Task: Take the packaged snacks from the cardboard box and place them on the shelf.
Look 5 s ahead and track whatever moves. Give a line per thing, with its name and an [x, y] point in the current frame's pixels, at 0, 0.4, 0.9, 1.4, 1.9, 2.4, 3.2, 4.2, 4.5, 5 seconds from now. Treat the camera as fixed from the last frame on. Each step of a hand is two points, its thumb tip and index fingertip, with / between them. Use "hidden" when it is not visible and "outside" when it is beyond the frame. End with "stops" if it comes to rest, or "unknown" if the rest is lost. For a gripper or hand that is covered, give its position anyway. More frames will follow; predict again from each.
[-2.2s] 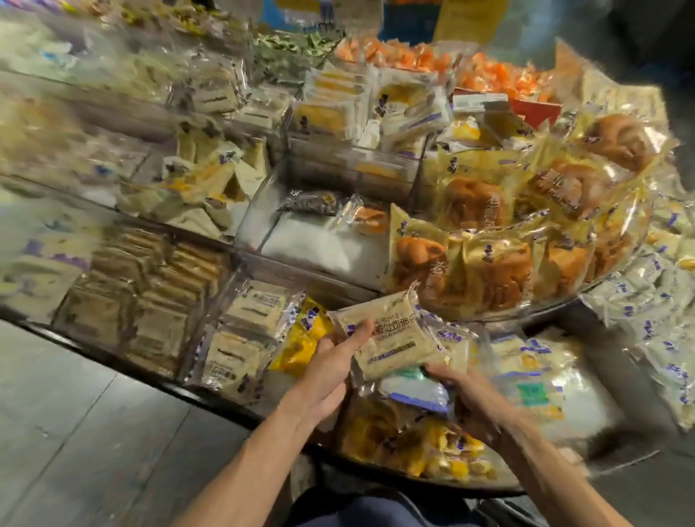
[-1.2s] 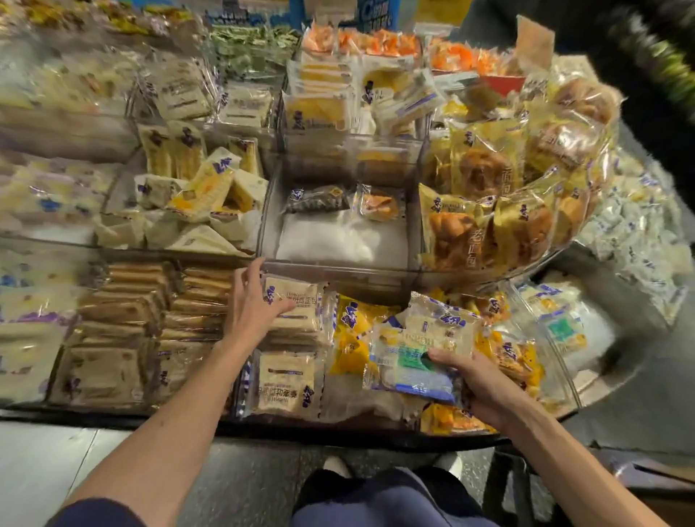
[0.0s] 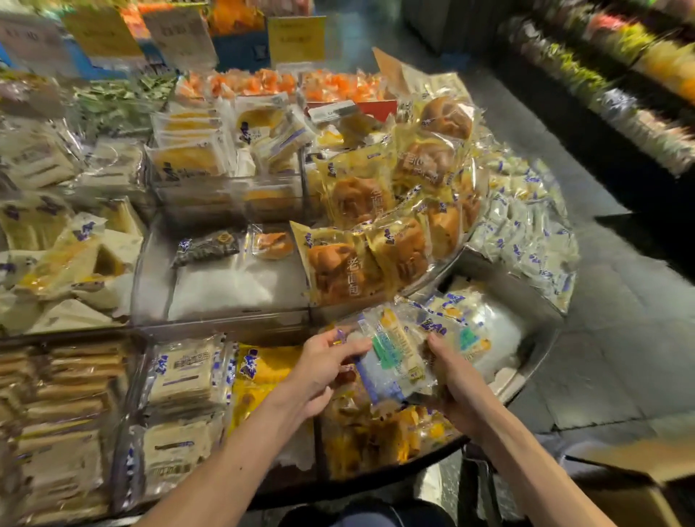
clear snack packet with green label: [386, 354] [469, 318] [482, 326] [486, 307] [444, 310] stops
beige toast packet: hidden hidden [530, 319] [573, 313] [570, 314] [552, 307] [455, 320] [148, 467] [164, 463] [165, 467]
beige toast packet: [424, 331] [505, 339] [568, 334] [614, 332] [609, 332] [585, 325] [492, 318] [323, 383] [306, 392] [279, 409]
left hand: [376, 344]/[366, 333] [453, 303]/[447, 302] [474, 324]/[462, 284] [480, 301]/[477, 283] [496, 308]/[490, 295] [556, 297]/[535, 307] [441, 338]/[422, 291] [148, 454]/[160, 430] [166, 444]/[171, 418] [168, 426]/[158, 396]
right hand: [426, 333]/[405, 338] [510, 322]/[483, 330] [579, 321]/[556, 328] [626, 317]/[601, 320] [623, 318]/[596, 324] [602, 308]/[575, 312] [500, 300]/[479, 308] [320, 362]/[309, 380] [308, 364]/[292, 383] [276, 430]/[275, 416]

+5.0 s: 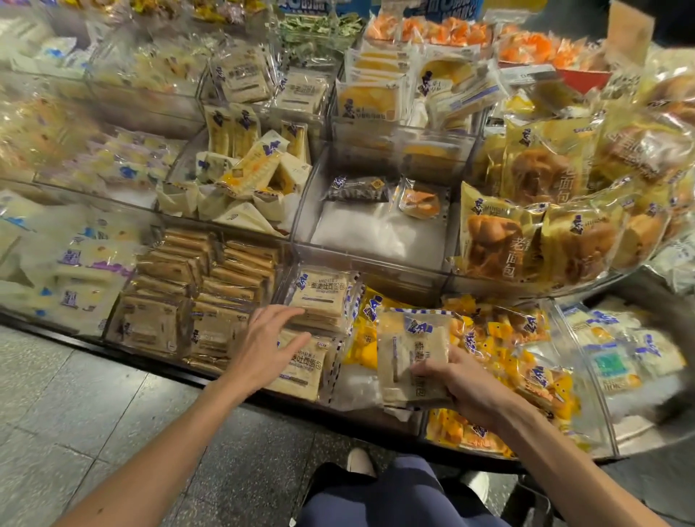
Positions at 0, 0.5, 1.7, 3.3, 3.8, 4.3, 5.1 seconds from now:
beige toast packet: [415, 356] [327, 304] hidden hidden hidden hidden hidden
left hand: [310, 333]/[304, 306] [305, 301]/[289, 289] outside outside outside outside outside
right hand: [410, 373]/[408, 361] [352, 319]/[365, 305] outside outside outside outside outside

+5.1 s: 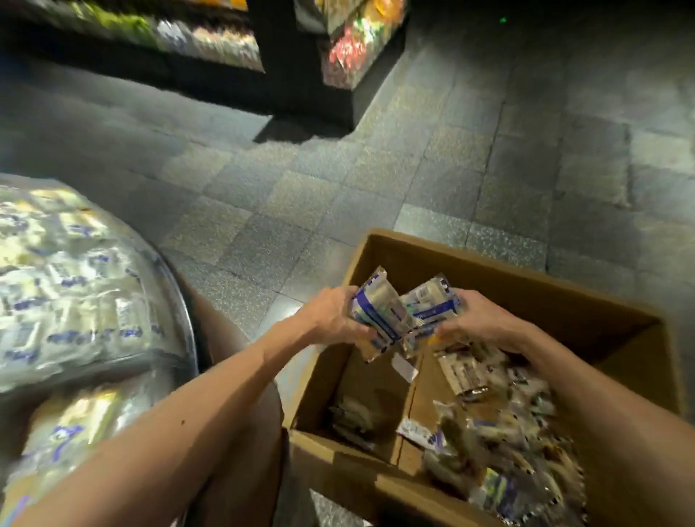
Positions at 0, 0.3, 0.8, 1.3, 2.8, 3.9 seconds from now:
toast packet with blue-striped back: [380, 310] [105, 343] outside outside outside hidden
toast packet with blue-striped back: [431, 306] [237, 300] outside outside [125, 330] [6, 355]
small narrow white snack packet: [483, 350] [316, 342] outside outside [175, 360] [59, 384]
left hand: [373, 337]/[370, 309] [113, 392]/[122, 350] outside unknown
right hand: [438, 339]/[427, 312] [245, 333]/[237, 298] unknown

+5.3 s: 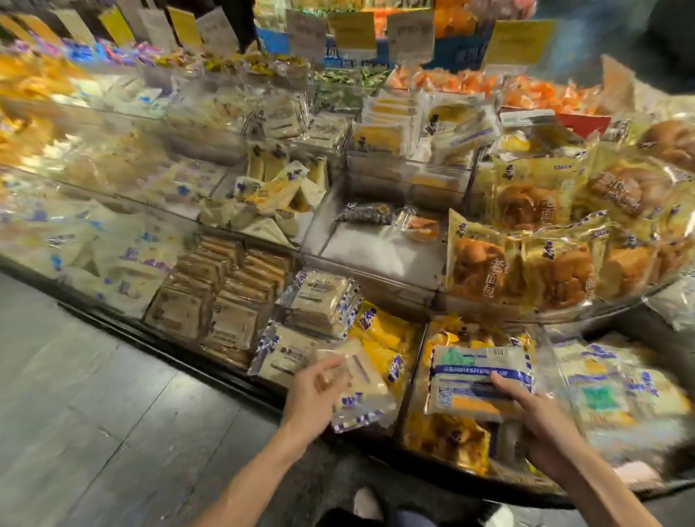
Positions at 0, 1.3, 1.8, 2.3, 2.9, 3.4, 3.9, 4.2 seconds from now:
toast packet with blue-striped back: [356, 386] [288, 352] stops
toast packet with blue-striped back: [478, 380] [416, 360] [375, 379] [358, 404] [356, 389] [361, 397] [350, 386] [355, 395]
small narrow white snack packet: [510, 443] [436, 414] [448, 411] [468, 407] [474, 408] [453, 408] [438, 401] [465, 382]
left hand: [348, 375]/[347, 355] [349, 364]/[330, 332] [362, 388]/[331, 336] [367, 419]/[353, 390] [384, 406]/[358, 362] [361, 421]/[355, 396] [401, 402]/[391, 380] [464, 403]/[468, 367]
right hand: [489, 380]/[471, 380] [417, 352]/[407, 350] [431, 355]/[417, 366] [442, 360]/[429, 370] [447, 362]/[433, 369] [421, 360]/[415, 367] [445, 348]/[423, 359] [490, 345]/[480, 361]

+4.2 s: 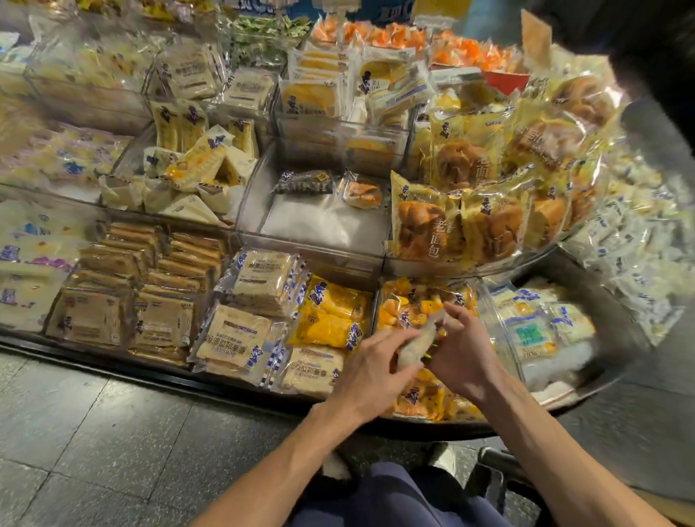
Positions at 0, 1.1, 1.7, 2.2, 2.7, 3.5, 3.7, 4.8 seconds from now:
small narrow white snack packet: [419, 342] [555, 312] [609, 248] [636, 208] [667, 224] hidden hidden hidden
left hand: [420, 362]/[421, 327] [560, 306]/[556, 295] [616, 244]/[596, 237] [648, 212]/[631, 203] [673, 208]/[649, 213] outside outside outside
right hand: [439, 303]/[432, 320] [569, 321]/[556, 307] [622, 233]/[629, 229] [639, 197]/[635, 197] [688, 228]/[681, 223] outside outside outside

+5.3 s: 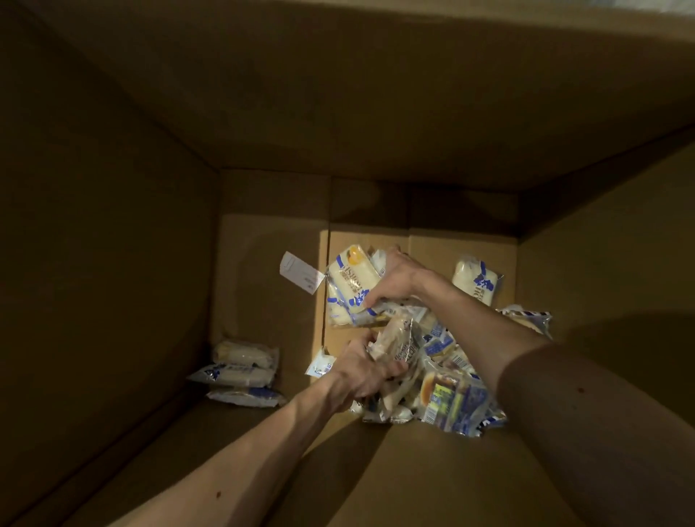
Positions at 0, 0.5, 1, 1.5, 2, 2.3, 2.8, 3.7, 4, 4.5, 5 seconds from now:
beige toast packet: [393, 346] [310, 346] hidden hidden hidden hidden hidden hidden hidden hidden hidden
bunch of white and yellow snack packets: [356, 283] [369, 263] hidden hidden hidden hidden hidden hidden hidden hidden hidden
left hand: [411, 368]/[384, 335] [321, 355]/[285, 299] unknown
right hand: [365, 308]/[389, 251] [371, 292]/[375, 259] unknown

